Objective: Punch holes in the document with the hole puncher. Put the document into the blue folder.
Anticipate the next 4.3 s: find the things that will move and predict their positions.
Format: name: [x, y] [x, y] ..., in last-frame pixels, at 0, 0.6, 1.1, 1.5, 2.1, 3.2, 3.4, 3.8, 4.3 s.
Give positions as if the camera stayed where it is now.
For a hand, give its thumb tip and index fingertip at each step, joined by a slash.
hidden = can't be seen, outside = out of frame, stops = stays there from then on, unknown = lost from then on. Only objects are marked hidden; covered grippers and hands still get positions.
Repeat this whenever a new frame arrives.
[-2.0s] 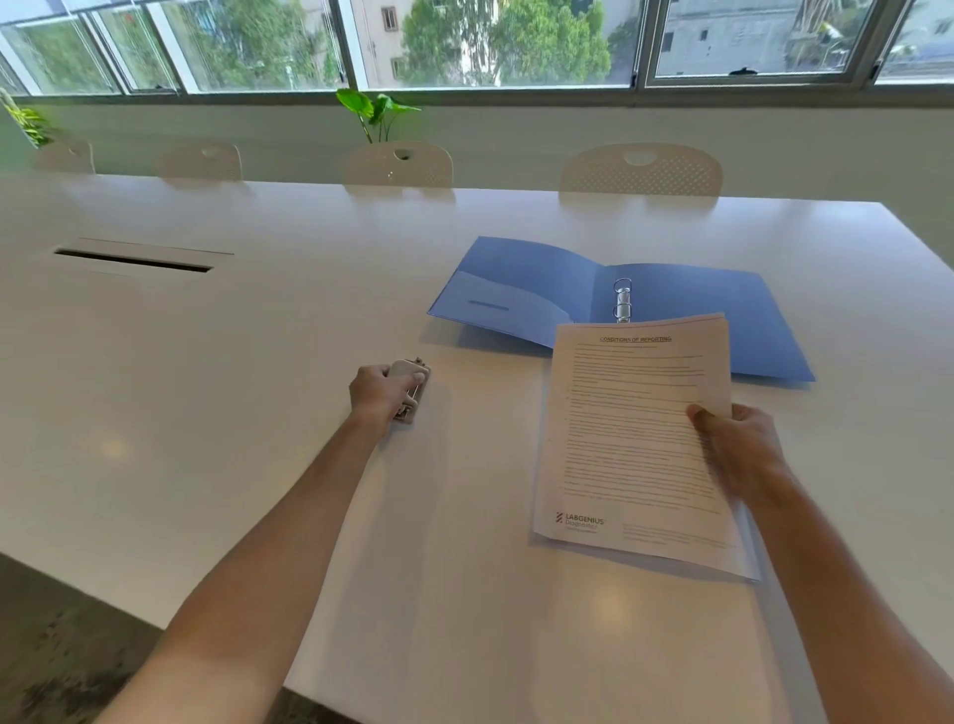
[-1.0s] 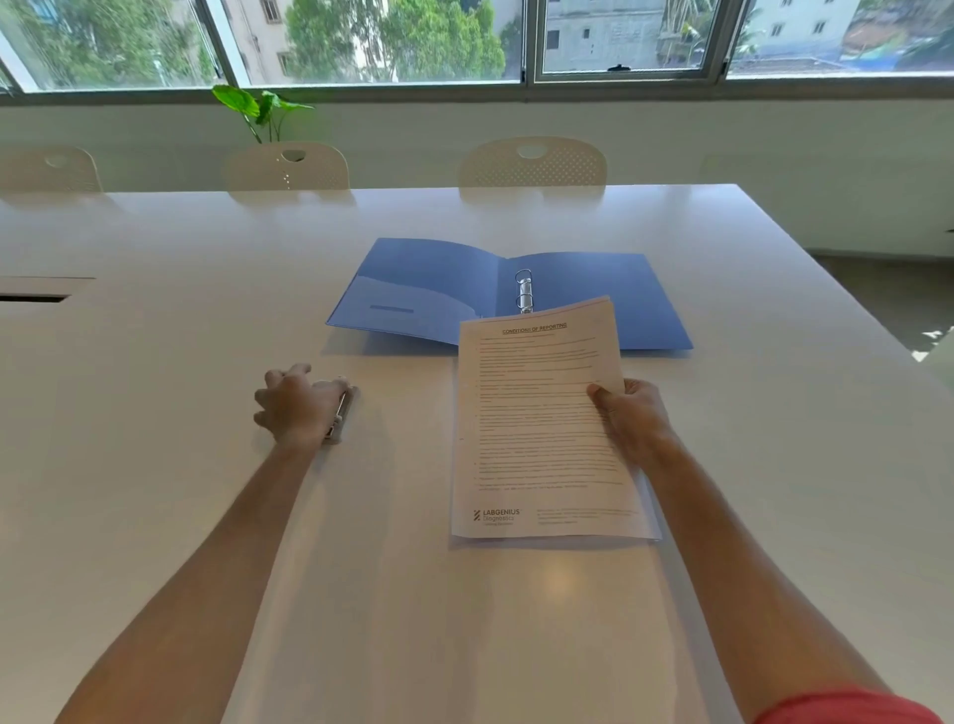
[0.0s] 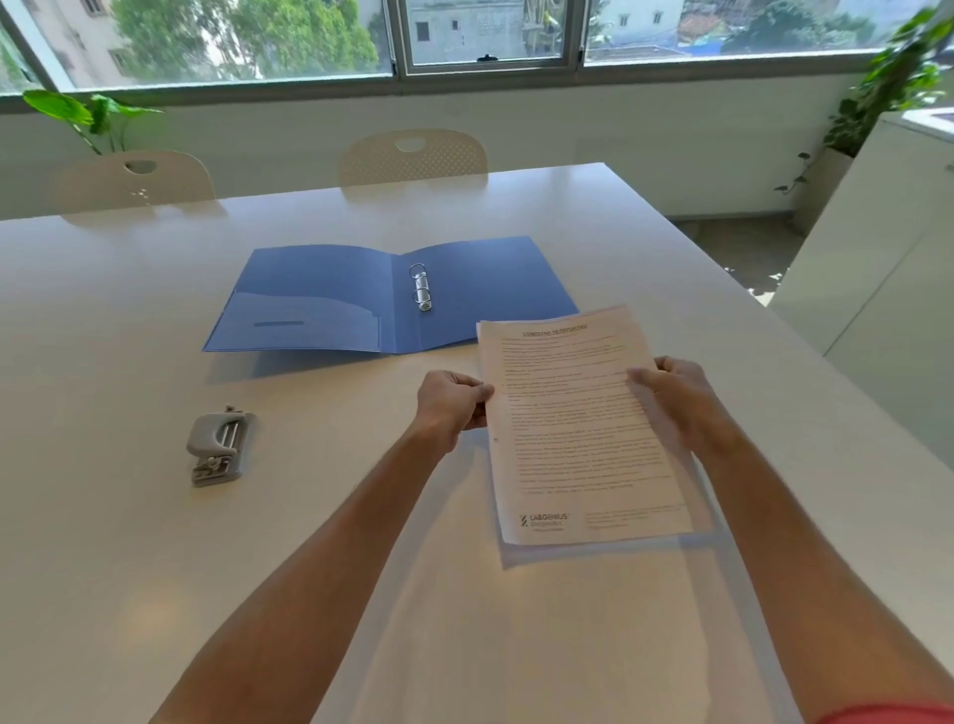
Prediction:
stack of printed paper sheets: [578, 427] [683, 460] [674, 457] [642, 447] stops
blue ring binder folder: [405, 299] [405, 299] [405, 299] [405, 299] [405, 299] [395, 295] [390, 300] [361, 335] [358, 436]
left hand: [489, 387]/[490, 394] [591, 415]/[584, 423] [576, 409]/[565, 422] [488, 375]/[484, 391] [259, 313]/[256, 318] [229, 308]/[225, 302] [216, 288]/[209, 280] [123, 341]/[112, 324] [62, 504]/[63, 477]
right hand: [629, 375]/[631, 375] [738, 408]/[735, 407] [724, 403]/[739, 407] [672, 365]/[700, 360] [552, 312]/[574, 304] [555, 297]/[558, 291] [557, 284]/[557, 279] [565, 311]/[556, 304] [600, 411]/[585, 400]

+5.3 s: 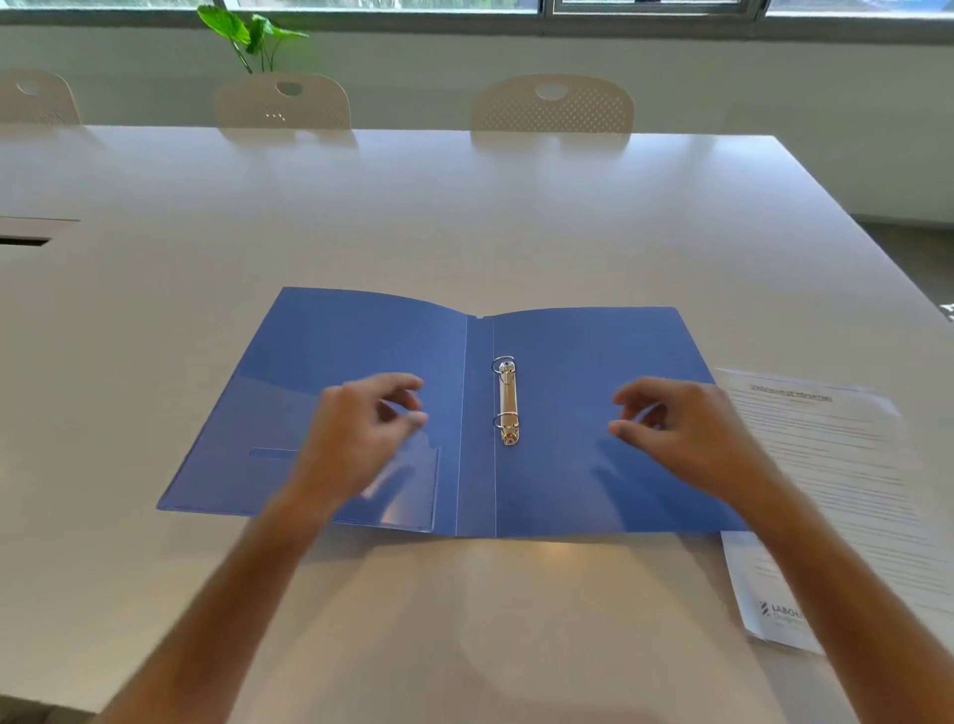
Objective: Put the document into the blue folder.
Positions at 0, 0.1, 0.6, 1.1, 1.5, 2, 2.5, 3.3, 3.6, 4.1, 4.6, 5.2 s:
stack of printed paper sheets: [835, 493] [835, 493] [835, 493] [835, 493] [835, 493] [835, 493] [835, 493] [846, 518] [845, 517] [839, 517] [893, 514] outside
blue ring binder folder: [479, 418] [479, 418] [479, 418] [479, 418] [480, 416] [486, 416] [524, 401] stops
left hand: [420, 416]/[422, 390] [477, 423]/[477, 398] [506, 420]/[505, 417] [497, 415]/[503, 415] [486, 416]/[493, 415] [502, 415]/[504, 400] [650, 380]/[654, 354] [796, 419]/[762, 380] [799, 430]/[761, 389] [792, 432]/[775, 385] [836, 393]/[850, 380] outside/[939, 325]
right hand: [609, 428]/[613, 410] [556, 431]/[555, 412] [508, 422]/[510, 421] [512, 422]/[518, 426] [522, 424]/[526, 425] [523, 425]/[526, 412] [726, 401]/[732, 384] [883, 519]/[919, 478] [886, 515]/[912, 472] [898, 513]/[918, 475] [953, 466]/outside outside

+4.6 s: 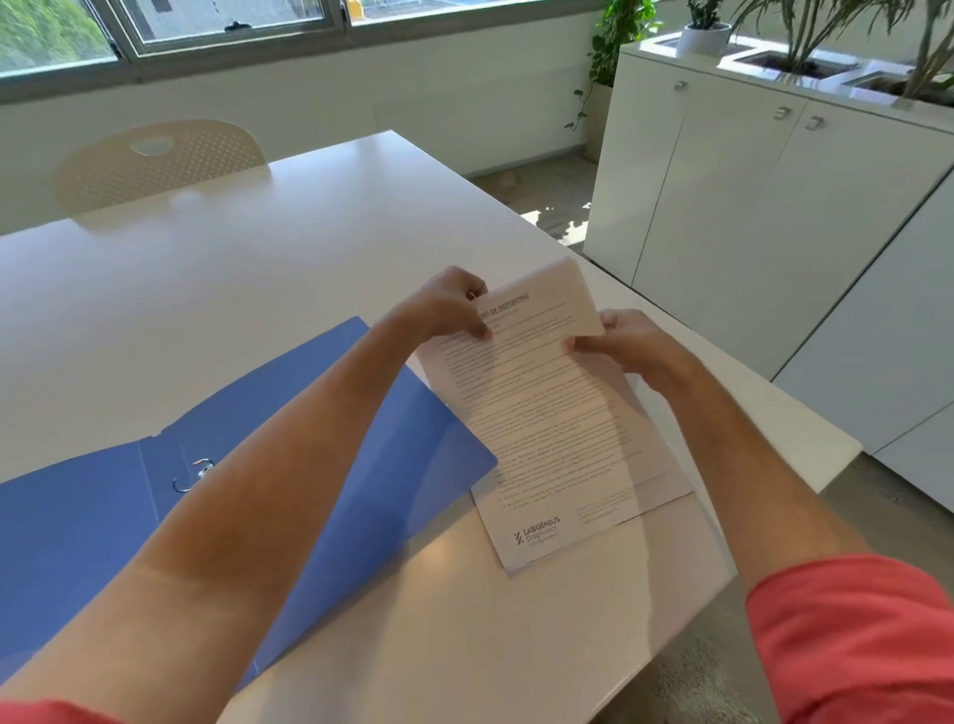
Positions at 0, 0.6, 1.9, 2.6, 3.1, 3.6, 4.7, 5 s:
stack of printed paper sheets: [543, 411] [559, 264] [523, 263] [530, 268] [526, 262] [474, 249] [276, 384] [303, 388]
left hand: [483, 336]/[484, 322] [475, 244]/[493, 262] [448, 280]/[465, 286] [467, 294]/[475, 297] [469, 285]/[477, 293] [351, 279]/[378, 261] [249, 562]/[165, 480] [188, 549]/[174, 521]
right hand: [566, 348]/[576, 337] [622, 233]/[624, 219] [584, 269]/[581, 256] [583, 280]/[582, 266] [591, 266]/[586, 256] [541, 236]/[530, 237] [318, 353]/[307, 352] [324, 357]/[315, 354]

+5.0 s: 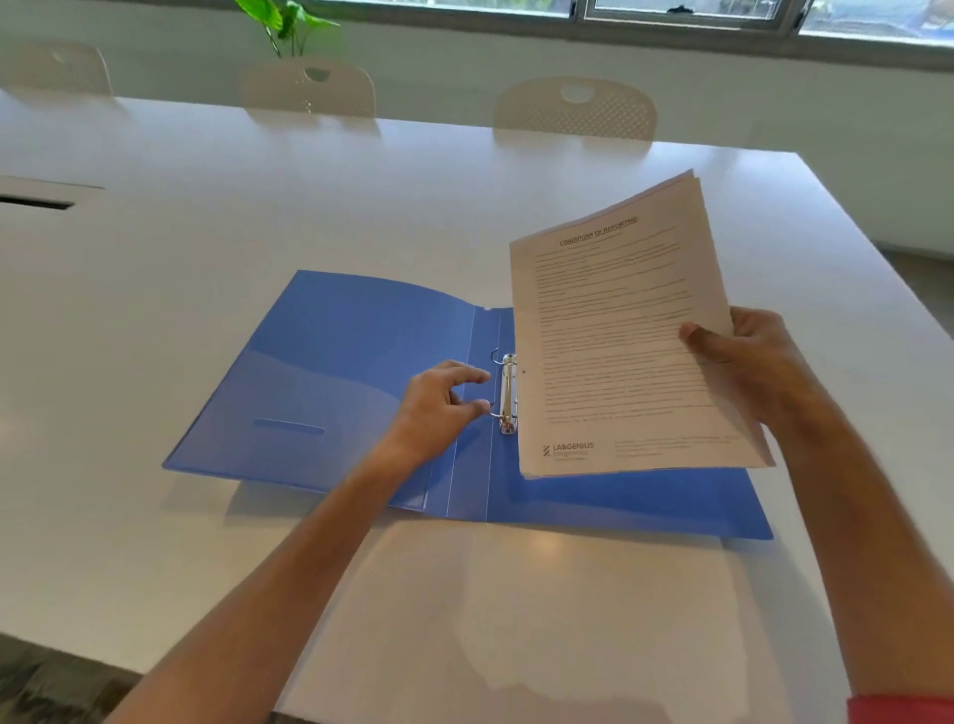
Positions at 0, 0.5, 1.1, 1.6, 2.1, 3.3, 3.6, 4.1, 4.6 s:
stack of printed paper sheets: [626, 343] [615, 352] [616, 358] [622, 368] [629, 374] [616, 367] [620, 365] [626, 373] [630, 388]
left hand: [491, 401]/[491, 376] [497, 401]/[512, 403] [512, 394]/[516, 401] [515, 399]/[518, 405] [514, 399]/[516, 406] [509, 351]/[512, 348] [508, 350]/[514, 350] stops
right hand: [683, 330]/[672, 324] [661, 321]/[654, 319] [662, 324]/[656, 323] [665, 337]/[661, 336] [675, 346]/[671, 343] [668, 326]/[663, 325] [669, 325]/[661, 325] [673, 336]/[666, 335] [676, 360]/[673, 361]

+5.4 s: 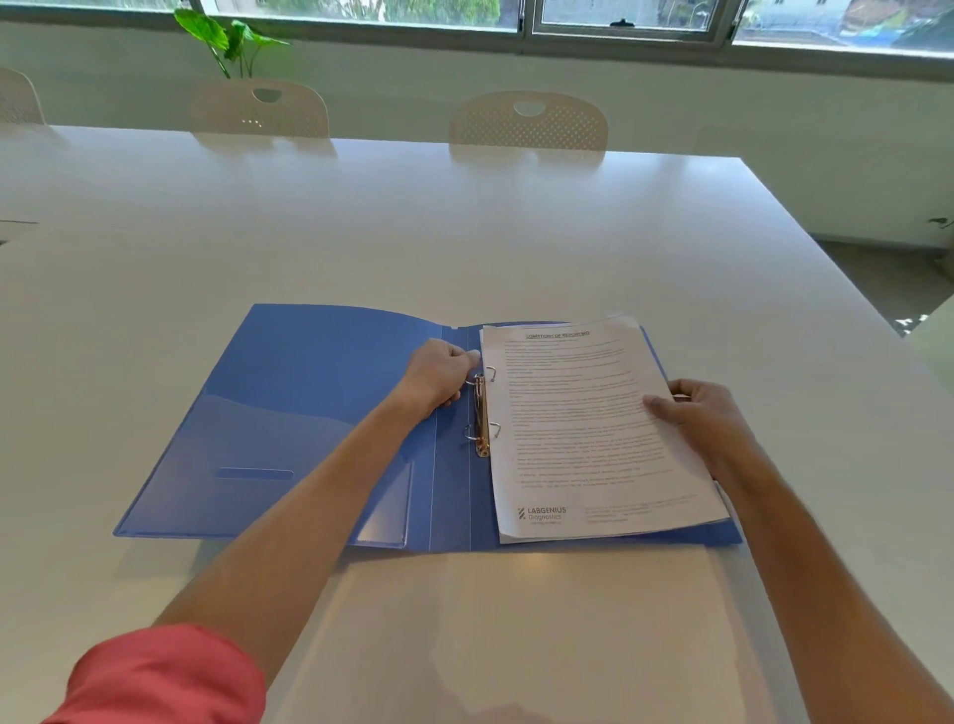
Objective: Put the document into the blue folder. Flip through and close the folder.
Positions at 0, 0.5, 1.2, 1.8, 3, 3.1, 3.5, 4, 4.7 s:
left hand: [473, 352]/[468, 380] [534, 497]/[494, 420] [518, 560]/[485, 504] [445, 432]/[442, 416] [470, 414]/[476, 424] [474, 414]/[478, 422] [483, 448]/[473, 458] [509, 486]/[491, 492] [520, 492]/[491, 484]
right hand: [644, 402]/[648, 403] [636, 444]/[657, 420] [641, 548]/[663, 423] [590, 442]/[593, 411] [506, 422]/[491, 428] [505, 422]/[492, 429] [544, 451]/[597, 408] [581, 505]/[672, 473] [582, 506]/[678, 479]

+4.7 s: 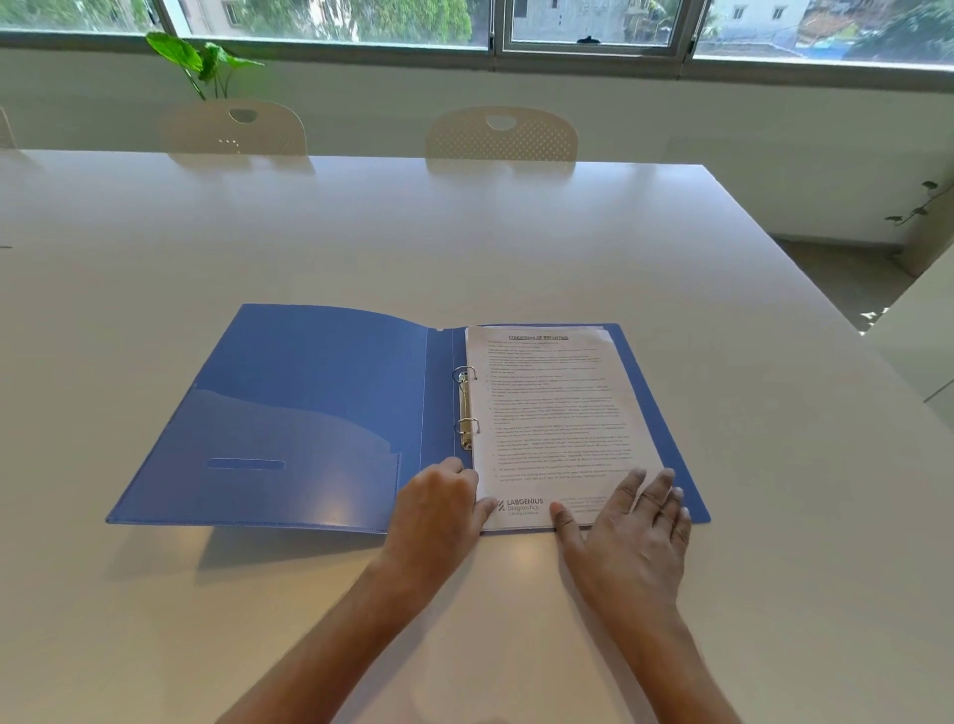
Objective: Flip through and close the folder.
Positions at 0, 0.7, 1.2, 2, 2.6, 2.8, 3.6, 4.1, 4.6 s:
stack of printed paper sheets: [556, 421] [545, 411] [521, 416] [487, 420] [487, 417] [487, 418] [490, 411] [478, 410] [483, 416]
left hand: [503, 485]/[475, 480] [457, 409]/[445, 453] [374, 328]/[373, 335] [335, 381]/[323, 340] [340, 370]/[338, 324] [343, 373]/[359, 352] [347, 281]/[365, 348] [352, 346]/[355, 352] [357, 349]/[344, 357]
right hand: [563, 495]/[651, 465] [520, 519]/[544, 424] [438, 533]/[433, 443] [560, 485]/[647, 454] [558, 482]/[646, 444] [555, 481]/[635, 436] [388, 543]/[440, 405] [417, 499]/[476, 399] [554, 471]/[644, 446]

